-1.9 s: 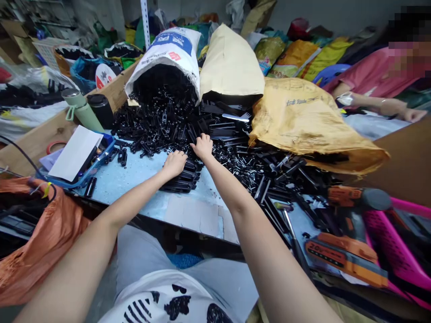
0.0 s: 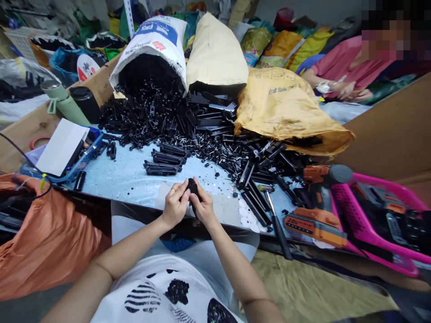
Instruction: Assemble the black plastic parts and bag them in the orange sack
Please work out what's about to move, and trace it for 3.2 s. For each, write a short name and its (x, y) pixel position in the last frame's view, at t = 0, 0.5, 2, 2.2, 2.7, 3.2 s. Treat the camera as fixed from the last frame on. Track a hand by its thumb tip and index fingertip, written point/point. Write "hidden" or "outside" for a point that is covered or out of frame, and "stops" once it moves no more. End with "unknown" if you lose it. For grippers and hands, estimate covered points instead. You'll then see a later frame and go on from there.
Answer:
long black plastic bar: (193, 190) (185, 187) (190, 204) (188, 202) (194, 202) (200, 203)
left hand: (187, 190)/(189, 178) (176, 189)/(177, 177) (186, 210)/(185, 192) (184, 206)/(184, 191) (195, 206)/(194, 192) (200, 162)/(202, 164)
right hand: (192, 193)/(193, 176) (184, 192)/(184, 176) (192, 206)/(197, 202) (193, 204)/(196, 201) (198, 204)/(200, 199) (205, 184)/(201, 183)

